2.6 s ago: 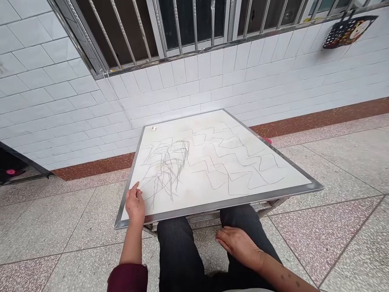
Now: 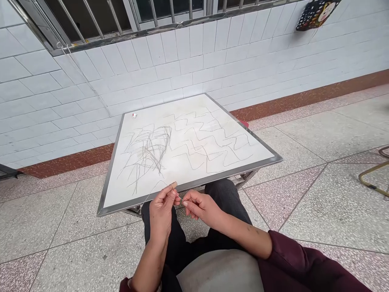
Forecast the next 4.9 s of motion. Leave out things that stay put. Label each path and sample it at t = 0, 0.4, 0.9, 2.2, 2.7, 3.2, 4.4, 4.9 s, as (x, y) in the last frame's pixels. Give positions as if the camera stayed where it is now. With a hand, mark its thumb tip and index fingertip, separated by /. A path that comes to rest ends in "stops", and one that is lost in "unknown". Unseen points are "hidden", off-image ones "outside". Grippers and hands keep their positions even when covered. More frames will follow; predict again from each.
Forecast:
thin metal wire: (181, 200) (181, 201) (185, 201) (188, 201) (192, 205) (193, 208) (187, 200) (182, 196)
left hand: (176, 192)/(175, 184) (178, 193)/(177, 185) (187, 199)/(187, 189) (189, 201)/(188, 194) (198, 208)/(193, 195) (199, 212)/(198, 200) (201, 211)/(200, 213) (171, 196)/(173, 194)
right hand: (183, 203)/(185, 208) (184, 204)/(183, 208) (193, 211)/(186, 218) (196, 203)/(194, 205) (197, 206)/(194, 206) (200, 209)/(198, 211) (187, 199)/(182, 192) (196, 191)/(190, 188)

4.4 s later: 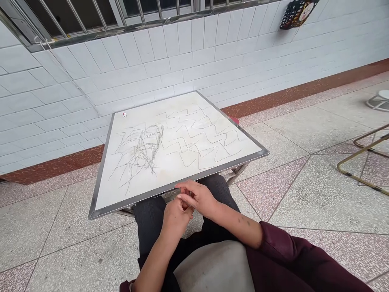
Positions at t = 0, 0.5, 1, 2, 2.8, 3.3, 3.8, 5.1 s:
thin metal wire: (179, 197) (174, 193) (178, 192) (180, 188) (179, 188) (177, 189) stops
left hand: (193, 207)/(192, 209) (163, 194)/(165, 192) (175, 197)/(178, 192) (177, 190)/(183, 188) (178, 189)/(183, 189) (177, 189)/(181, 191) (176, 187)/(171, 177) (174, 187)/(169, 176)
right hand: (178, 196)/(174, 189) (187, 188)/(182, 185) (183, 190)/(183, 192) (183, 190)/(183, 188) (183, 188)/(182, 190) (182, 190)/(181, 196) (181, 191)/(180, 196) (181, 192)/(178, 194)

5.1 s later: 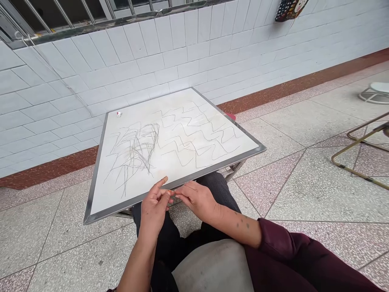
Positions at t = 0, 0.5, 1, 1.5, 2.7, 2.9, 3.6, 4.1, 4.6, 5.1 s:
thin metal wire: (173, 192) (175, 192) (176, 190) (177, 190) (184, 186) (184, 177) (177, 175) (179, 179) (183, 178) (183, 178)
left hand: (171, 189)/(166, 178) (175, 188)/(168, 176) (172, 187)/(168, 176) (176, 187)/(174, 175) (166, 172)/(166, 164) (162, 172)/(161, 162) (164, 176)/(165, 163) (174, 181)/(175, 166) (172, 184)/(181, 171) (171, 185)/(183, 170)
right hand: (178, 194)/(176, 195) (181, 193)/(179, 196) (180, 193)/(179, 192) (182, 190)/(180, 194) (194, 186)/(194, 181) (197, 181)/(198, 180) (185, 176)/(182, 170) (183, 179)/(181, 180) (186, 178)/(184, 181) (188, 178)/(186, 182)

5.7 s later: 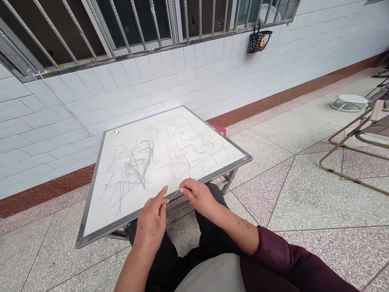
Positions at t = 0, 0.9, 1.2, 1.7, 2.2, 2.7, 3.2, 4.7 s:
thin metal wire: (174, 195) (171, 194) (185, 204) (185, 206) (185, 205) (185, 206) (184, 200) (179, 199)
left hand: (162, 205)/(167, 188) (158, 203)/(152, 194) (192, 220)/(191, 214) (190, 216)/(191, 211) (188, 217)/(191, 213) (189, 217)/(190, 213) (182, 212)/(182, 206) (179, 204)/(179, 197)
right hand: (182, 190)/(180, 194) (183, 189)/(180, 189) (181, 190)/(178, 188) (180, 189)/(177, 183) (181, 189)/(177, 185) (182, 188)/(179, 187) (186, 183)/(180, 182) (181, 197)/(179, 196)

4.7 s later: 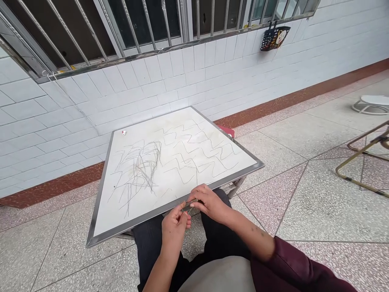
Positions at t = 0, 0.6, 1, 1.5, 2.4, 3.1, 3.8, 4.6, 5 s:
thin metal wire: (188, 206) (192, 178) (209, 145) (233, 148) (245, 156) (236, 157) (253, 161) (241, 158) (241, 157)
left hand: (189, 211)/(187, 203) (188, 193)/(189, 191) (161, 192)/(163, 191) (165, 195)/(165, 195) stops
right hand: (190, 204)/(188, 203) (193, 175)/(193, 177) (210, 140)/(210, 144) (233, 144)/(233, 147) (252, 159)/(254, 164) (241, 160)/(241, 161) (263, 164)/(264, 169) (246, 167)/(246, 170) (248, 166)/(248, 168)

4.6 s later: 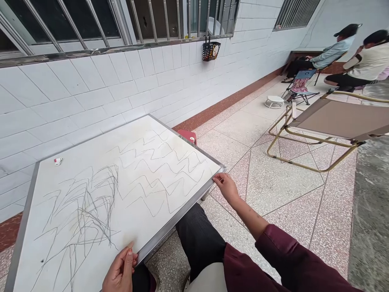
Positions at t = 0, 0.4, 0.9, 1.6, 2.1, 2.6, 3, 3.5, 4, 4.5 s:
left hand: (131, 251)/(131, 246) (131, 252)/(131, 246) (130, 252)/(131, 247) (130, 252)/(130, 247) (130, 252)/(131, 246) (135, 261)/(139, 252) (135, 265)/(141, 256) (136, 266)/(142, 257) (128, 268)/(133, 258) (54, 271)/(59, 248)
right hand: (214, 178)/(215, 180) (215, 176)/(215, 178) (213, 174)/(212, 175) (211, 172)/(210, 173) (195, 232)/(191, 231) (189, 245)/(188, 246) (190, 247)/(188, 250) stops

